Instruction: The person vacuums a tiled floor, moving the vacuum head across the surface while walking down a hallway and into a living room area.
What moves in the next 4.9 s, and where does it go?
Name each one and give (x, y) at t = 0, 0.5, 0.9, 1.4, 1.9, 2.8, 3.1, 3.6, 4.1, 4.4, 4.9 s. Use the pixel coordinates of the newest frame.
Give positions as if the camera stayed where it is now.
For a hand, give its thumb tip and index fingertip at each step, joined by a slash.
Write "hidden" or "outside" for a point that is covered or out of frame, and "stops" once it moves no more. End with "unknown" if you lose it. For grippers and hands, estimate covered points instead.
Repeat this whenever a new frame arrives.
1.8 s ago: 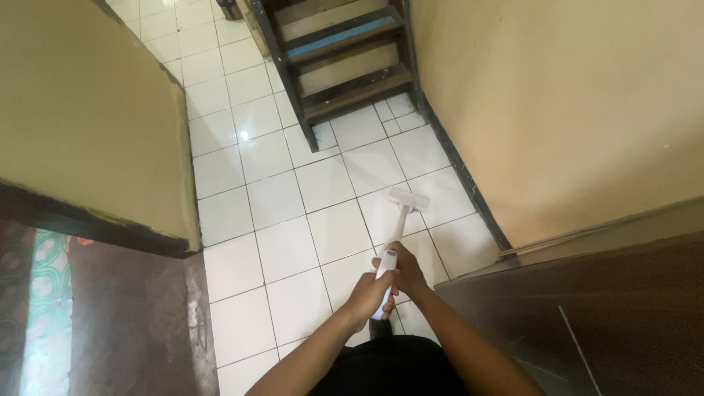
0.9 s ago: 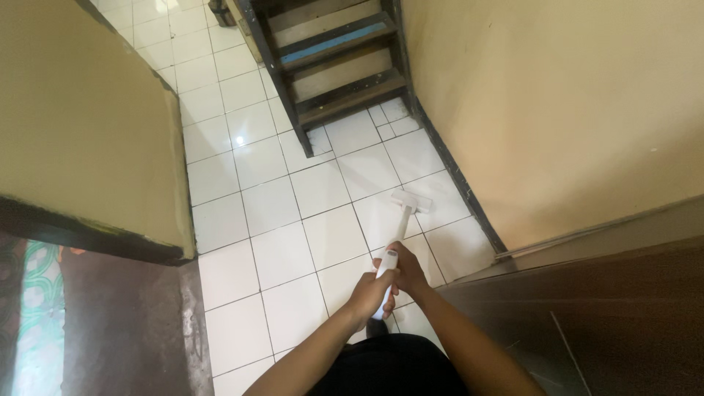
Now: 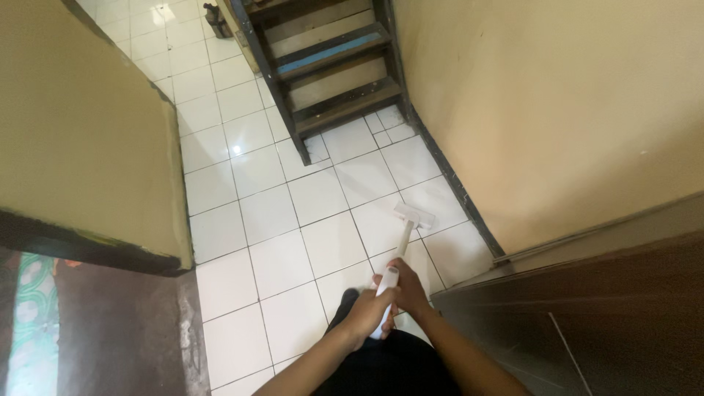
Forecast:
white stick vacuum cleaner: (399, 255) (405, 235) (400, 232) (397, 228) (401, 212) (403, 210) (400, 205) (391, 194) (386, 175) (390, 173) (392, 160)
left hand: (396, 288)/(394, 311) (404, 261)/(400, 283) (406, 261)/(403, 281) (404, 261)/(400, 267) (407, 240)/(403, 256) (411, 249)/(408, 258) (412, 239)/(408, 246) (405, 208)/(403, 216) (395, 206)/(394, 217) (397, 201)/(395, 218) (400, 177)/(402, 196)
right hand: (375, 277)/(386, 273) (382, 257)/(393, 251) (384, 256)/(393, 251) (381, 254)/(389, 249) (385, 235)/(394, 229) (388, 236)/(395, 228) (384, 231)/(394, 222) (382, 223)/(387, 217) (375, 202)/(382, 196) (379, 200)/(385, 191) (381, 189)/(386, 180)

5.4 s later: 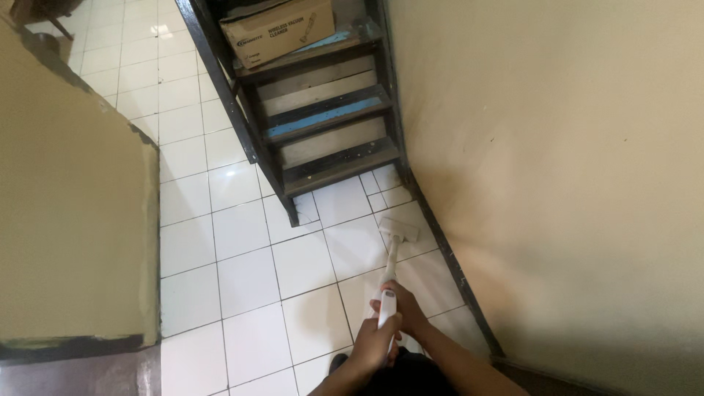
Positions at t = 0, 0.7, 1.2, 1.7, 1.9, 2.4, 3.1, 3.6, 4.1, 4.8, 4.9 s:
white stick vacuum cleaner: (389, 275) (391, 260) (380, 258) (374, 245) (369, 257) (362, 250) (352, 253) (349, 252) (342, 267) (331, 279) (328, 274)
left hand: (397, 316)/(398, 337) (394, 307)/(399, 324) (390, 298)/(395, 315) (382, 280)/(391, 296) (384, 290)/(393, 308) (372, 275)/(382, 293) (364, 280)/(378, 297) (362, 276)/(374, 294) (357, 300)/(369, 320) (343, 314)/(355, 331) (339, 305)/(353, 322)
right hand: (374, 304)/(383, 293) (370, 293)/(377, 283) (362, 289)/(370, 282) (362, 279)/(368, 273) (358, 294)/(365, 283) (350, 285)/(354, 276) (346, 283)/(346, 281) (341, 271)/(342, 275) (339, 306)/(340, 296) (324, 318)/(328, 307) (323, 311)/(326, 302)

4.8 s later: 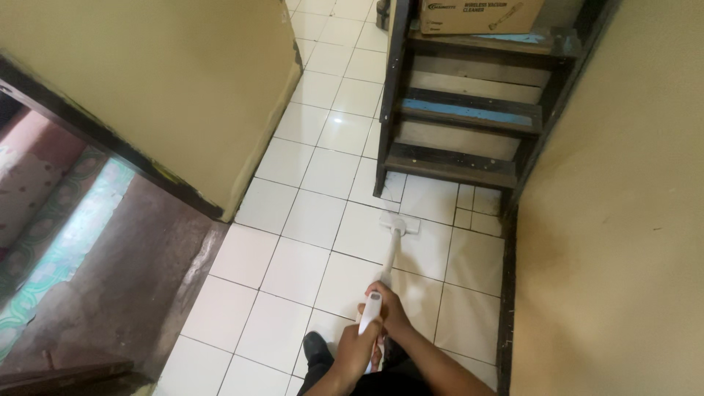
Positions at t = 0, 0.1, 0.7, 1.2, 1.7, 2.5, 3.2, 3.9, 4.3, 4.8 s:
white stick vacuum cleaner: (384, 277) (384, 271) (355, 277) (340, 273) (332, 267) (311, 274) (297, 262) (284, 244) (276, 237) (267, 217)
left hand: (378, 320)/(382, 342) (379, 309)/(384, 332) (345, 323)/(346, 345) (327, 318)/(329, 335) (318, 305)/(320, 329) (301, 312)/(305, 335) (287, 296)/(293, 319) (272, 276)/(278, 299) (264, 272)/(268, 292) (256, 248)/(259, 269)
right hand: (360, 305)/(368, 298) (362, 298)/(369, 292) (332, 307)/(341, 300) (320, 301)/(327, 293) (315, 295)/(324, 287) (298, 301)/(306, 294) (287, 291)/(295, 283) (274, 273)/(282, 265) (262, 269)/(270, 259) (256, 249)/(265, 240)

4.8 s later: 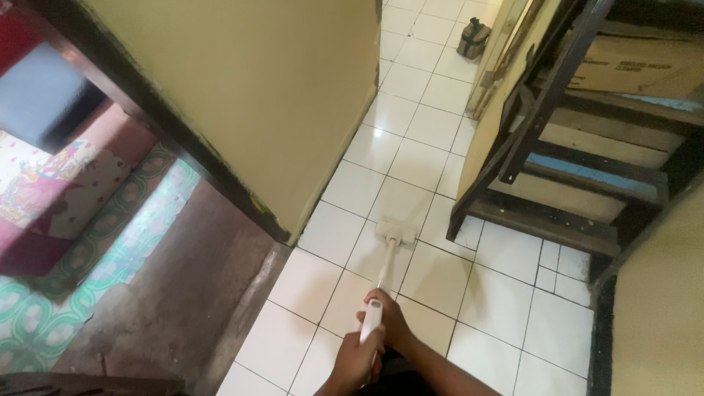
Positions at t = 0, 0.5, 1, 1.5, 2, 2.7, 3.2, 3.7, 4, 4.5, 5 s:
white stick vacuum cleaner: (381, 285) (378, 257) (367, 244) (351, 231) (327, 213) (309, 208) (305, 208) (297, 209) (302, 195) (305, 194) (309, 184)
left hand: (380, 327)/(380, 352) (375, 294)/(376, 316) (360, 277)/(362, 299) (343, 265)/(344, 286) (309, 240)/(308, 260) (299, 238)/(295, 258) (291, 235)/(288, 254) (285, 237)/(282, 257) (288, 216)/(285, 235) (293, 217)/(290, 235) (309, 197)/(307, 217)
right hand: (359, 314)/(369, 305) (355, 285)/(364, 277) (343, 272)/(352, 265) (328, 261)/(338, 253) (304, 239)/(314, 234) (292, 235)/(299, 230) (287, 235)/(296, 229) (281, 238)/(288, 233) (287, 221)/(294, 217) (294, 223)/(298, 218) (310, 198)/(309, 197)

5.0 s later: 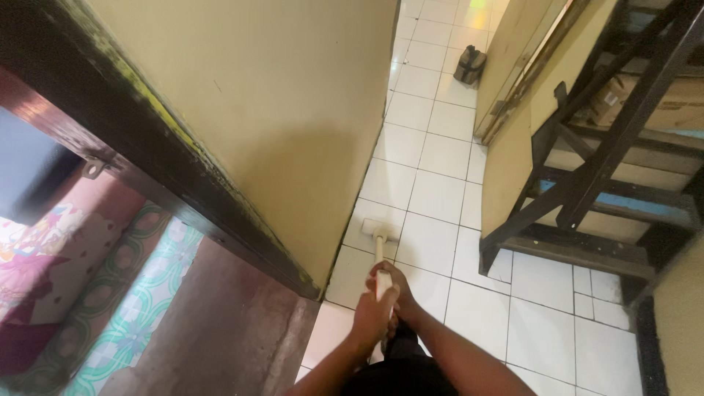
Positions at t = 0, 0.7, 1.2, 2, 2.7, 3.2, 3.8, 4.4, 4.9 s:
white stick vacuum cleaner: (380, 263) (385, 263) (387, 248) (389, 255) (390, 247) (392, 239) (391, 228) (392, 218) (396, 215)
left hand: (395, 287)/(394, 308) (406, 288)/(391, 274) (405, 268)/(402, 274) (411, 285)/(409, 297) (407, 279)/(397, 274) (405, 269)/(404, 284) (405, 258)/(404, 275) (406, 241)/(407, 259) (408, 242)/(408, 260)
right hand: (374, 272)/(371, 271) (382, 280)/(381, 278) (385, 262)/(383, 260) (384, 276)/(385, 272) (384, 269)/(384, 264) (382, 260)/(388, 256) (382, 248)/(386, 245) (383, 238)/(388, 235) (385, 236)/(389, 234)

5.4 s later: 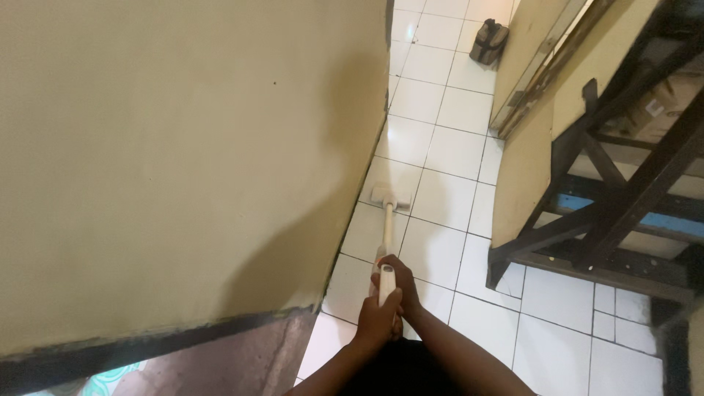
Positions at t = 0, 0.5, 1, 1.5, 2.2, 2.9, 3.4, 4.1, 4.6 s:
white stick vacuum cleaner: (386, 251) (389, 237) (388, 232) (379, 229) (378, 222) (378, 211) (381, 211) (383, 199) (392, 181)
left hand: (399, 290)/(398, 310) (396, 271)/(398, 291) (396, 266)/(396, 285) (393, 270)/(391, 287) (390, 272)/(389, 291) (393, 255)/(393, 270) (394, 256)/(394, 262) (393, 239)/(388, 237) (401, 218)/(400, 232)
right hand: (374, 274)/(380, 268) (375, 257)/(382, 254) (374, 255)/(380, 250) (370, 254)/(375, 248) (368, 247)/(372, 244) (369, 237)/(375, 233) (371, 236)/(376, 233) (375, 226)/(379, 221) (381, 205)/(385, 203)

